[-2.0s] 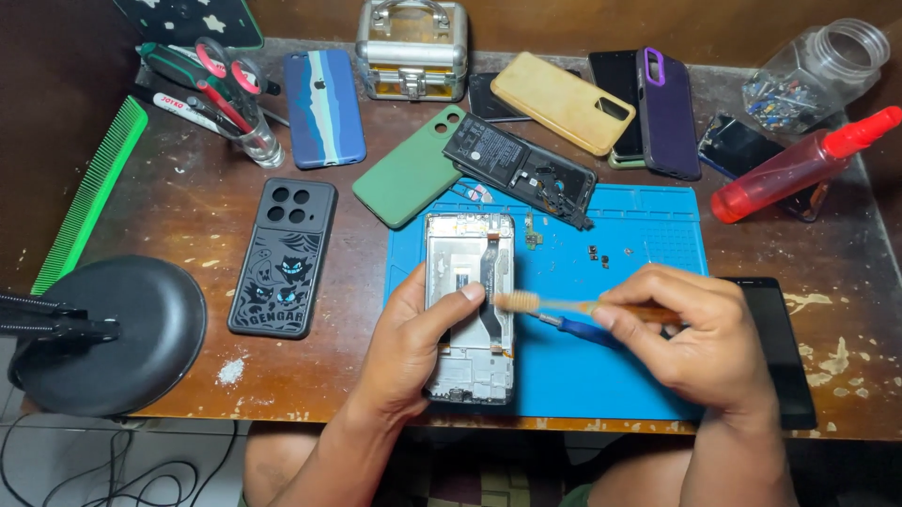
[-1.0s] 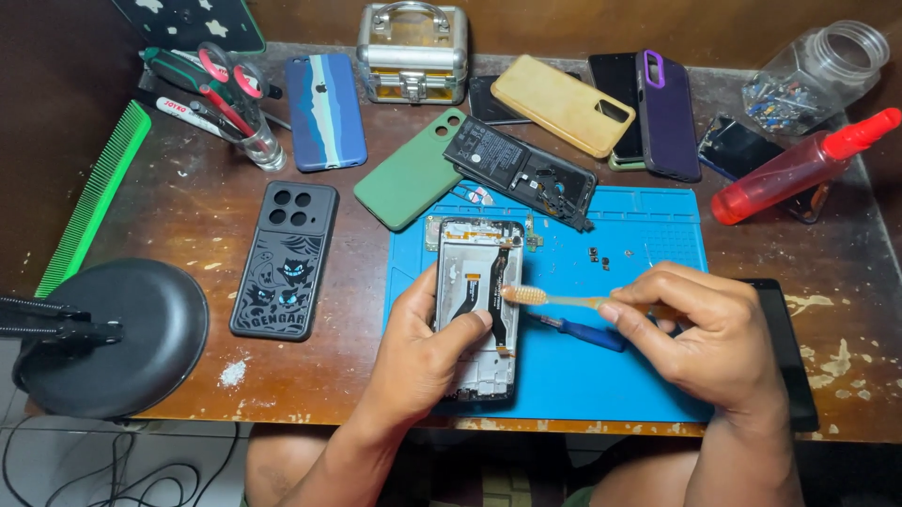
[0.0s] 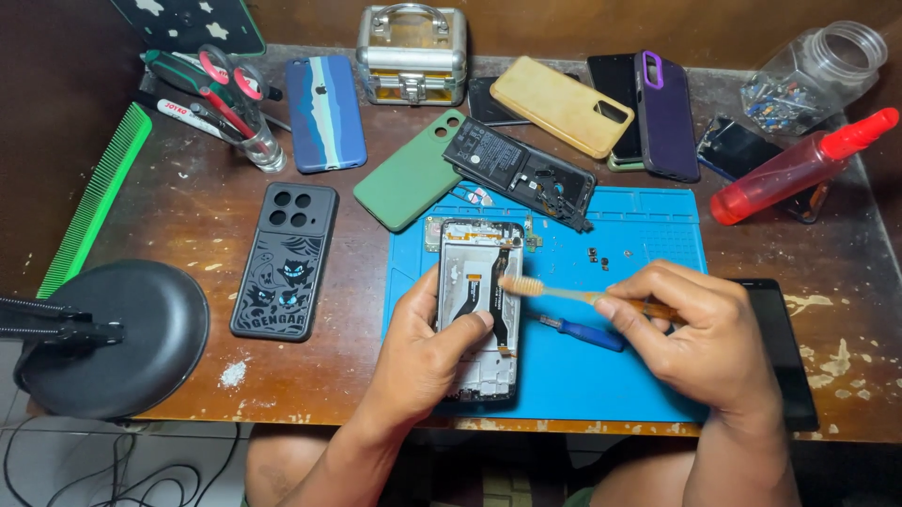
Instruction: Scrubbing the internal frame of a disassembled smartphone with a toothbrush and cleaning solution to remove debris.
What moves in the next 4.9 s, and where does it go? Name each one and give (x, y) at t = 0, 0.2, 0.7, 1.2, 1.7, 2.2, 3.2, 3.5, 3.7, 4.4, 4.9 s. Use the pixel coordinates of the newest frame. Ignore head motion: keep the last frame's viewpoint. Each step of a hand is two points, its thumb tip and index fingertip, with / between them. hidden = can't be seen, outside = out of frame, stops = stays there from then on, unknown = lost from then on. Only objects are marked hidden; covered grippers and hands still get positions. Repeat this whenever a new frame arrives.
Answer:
disassembled smartphone frame: (479, 310) (479, 311) (478, 310) (485, 310) (492, 314) (501, 320) (484, 294) stops
orange toothbrush: (593, 299) (600, 281) (596, 283) (617, 258) (578, 268) (532, 297) (570, 344) (559, 349) (554, 354) (542, 366) (542, 367)
red spray bottle: (796, 169) (796, 169) (796, 169) (796, 169) (796, 169) (796, 169) (851, 205) (597, 284) hidden hidden hidden
left hand: (485, 315)/(491, 280) (483, 315)/(489, 285) (483, 315)/(486, 281) (490, 317)/(462, 239) (495, 315)/(463, 245) (507, 300)/(483, 273) (576, 289)/(589, 298) (569, 292)/(570, 314) (568, 294)/(574, 318) (570, 294)/(597, 313) (571, 296)/(599, 315)
right hand: (602, 301)/(610, 307) (614, 283)/(623, 291) (614, 286)/(613, 290) (635, 268)/(635, 266) (596, 285)/(599, 279) (549, 313)/(552, 309) (837, 194)/outside (596, 289)/(582, 235) (588, 289)/(571, 242) (609, 291)/(589, 254) (604, 294)/(585, 258)

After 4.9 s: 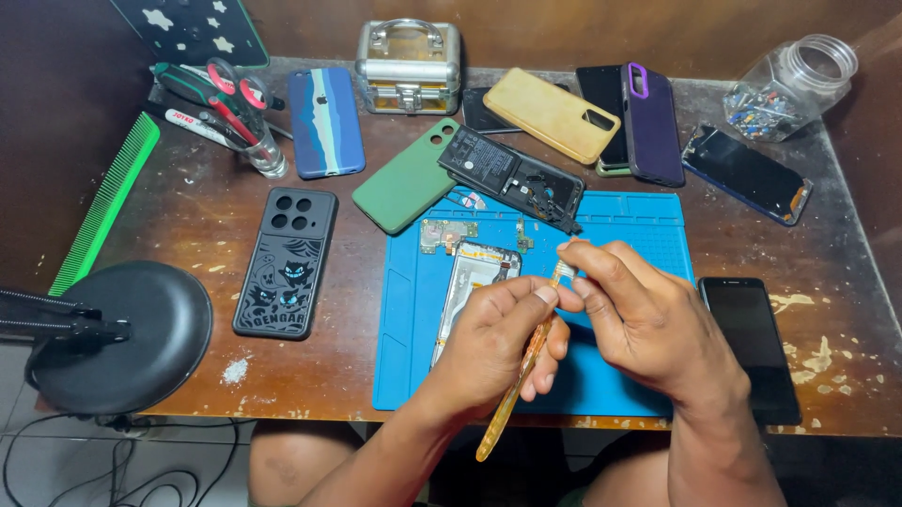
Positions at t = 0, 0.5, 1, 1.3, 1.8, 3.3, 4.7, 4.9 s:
disassembled smartphone frame: (462, 290) (462, 290) (462, 290) (462, 290) (462, 290) (481, 303) stops
orange toothbrush: (528, 355) (529, 354) (522, 331) (529, 333) (531, 336) (546, 271) (543, 292) (551, 272)
left hand: (555, 287)/(581, 305) (556, 287)/(585, 305) (527, 271)/(549, 282) (522, 278)/(534, 291) (527, 281)/(537, 294) (495, 325)/(450, 219) (493, 305)/(487, 256) (494, 310)/(491, 262)
right hand: (586, 286)/(568, 252) (589, 286)/(570, 247) (759, 180)/(818, 139) (749, 179)/(823, 151) (737, 175)/(837, 138) (567, 286)/(572, 282) (565, 286)/(566, 308) (577, 271)/(574, 292)

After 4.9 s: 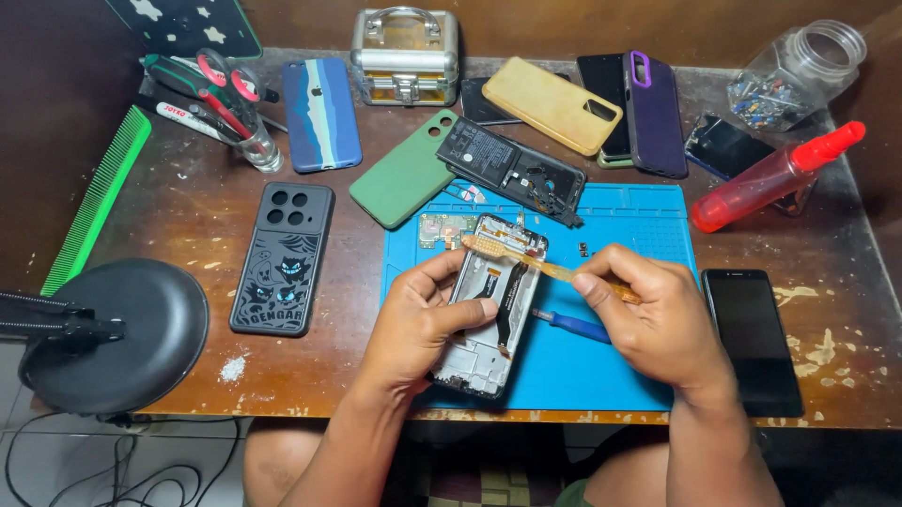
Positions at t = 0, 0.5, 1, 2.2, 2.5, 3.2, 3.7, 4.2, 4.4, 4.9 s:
disassembled smartphone frame: (489, 306) (491, 310) (492, 311) (487, 310) (499, 321) (498, 318) (495, 315) (487, 306) stops
orange toothbrush: (555, 272) (545, 300) (566, 259) (587, 263) (580, 260) (577, 260) (580, 259) (596, 245) (590, 254) (604, 259)
left hand: (498, 311)/(493, 261) (497, 313)/(494, 261) (505, 317)/(503, 267) (491, 312)/(499, 266) (503, 320)/(514, 278) (502, 315)/(511, 274) (499, 315)/(509, 277) (492, 306)/(499, 271) stops
right hand: (582, 271)/(579, 292) (574, 294)/(571, 313) (592, 268)/(586, 284) (614, 270)/(616, 279) (609, 268)/(611, 282) (603, 267)/(605, 277) (609, 268)/(607, 277) (622, 255)/(621, 268) (617, 263)/(618, 273) (629, 266)/(629, 273)

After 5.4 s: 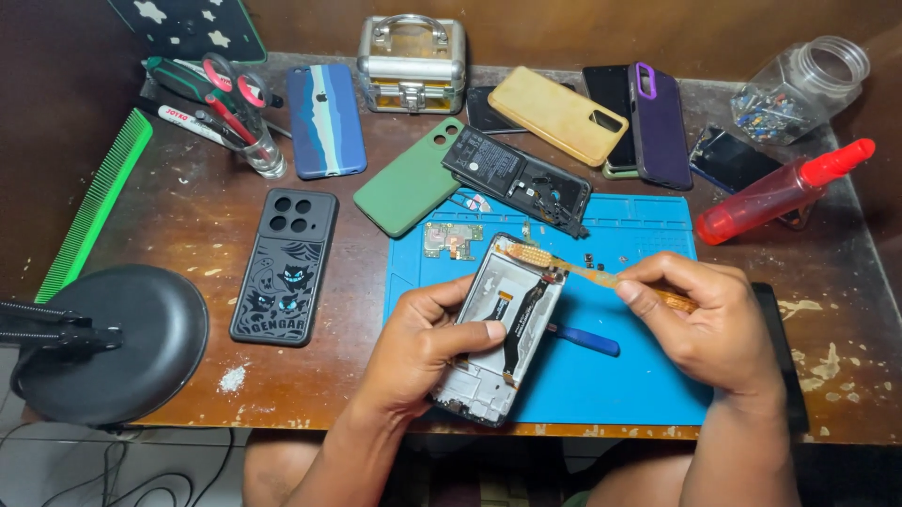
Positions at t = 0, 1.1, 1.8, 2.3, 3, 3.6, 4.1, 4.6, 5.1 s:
disassembled smartphone frame: (499, 330) (472, 309) (471, 304) (464, 301) (463, 291) (475, 293) (473, 293) (485, 295) (502, 287)
orange toothbrush: (595, 276) (600, 284) (594, 291) (588, 297) (591, 304) (571, 282) (551, 283) stops
left hand: (503, 332)/(516, 286) (475, 302)/(470, 247) (473, 299)/(463, 245) (466, 294)/(461, 246) (463, 295)/(448, 243) (476, 299)/(475, 261) (470, 297)/(472, 247) (479, 301)/(479, 262) (463, 292)/(476, 261)
right hand: (624, 286)/(623, 290) (621, 291)/(622, 297) (615, 296)/(616, 303) (610, 302)/(610, 310) (614, 313)/(615, 320) (598, 292)/(596, 299) (579, 293)/(575, 296) (578, 295)/(577, 297) (581, 295)/(587, 295)

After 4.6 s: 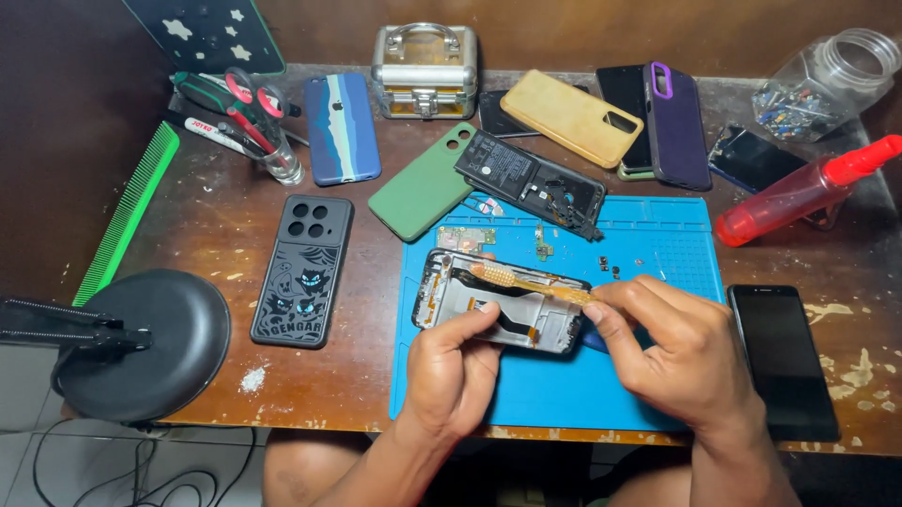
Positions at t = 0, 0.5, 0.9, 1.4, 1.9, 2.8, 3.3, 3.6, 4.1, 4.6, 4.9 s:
disassembled smartphone frame: (500, 303) (517, 294) (515, 286) (515, 279) (511, 277) (505, 268) (507, 270) (504, 269) (502, 268) (501, 270) (507, 275)
orange toothbrush: (564, 293) (567, 293) (579, 291) (587, 288) (601, 280) (542, 313) (570, 289) (559, 295) (560, 289) (536, 303) (526, 314)
left hand: (494, 309)/(494, 270) (478, 299)/(492, 269) (482, 290)/(490, 259) (494, 297)/(497, 269) (497, 307)/(486, 260) (496, 306)/(479, 247) (495, 308)/(486, 262) (493, 307)/(482, 255) (493, 305)/(478, 250) (492, 306)/(481, 258) (493, 311)/(485, 273)
right hand: (594, 304)/(593, 306) (597, 303)/(604, 303) (613, 299)/(618, 310) (623, 300)/(630, 320) (632, 295)/(639, 307) (573, 329)/(580, 335) (600, 305)/(603, 318) (587, 312)/(594, 319) (594, 307)/(593, 312) (568, 319)/(570, 329) (556, 329)/(560, 336)

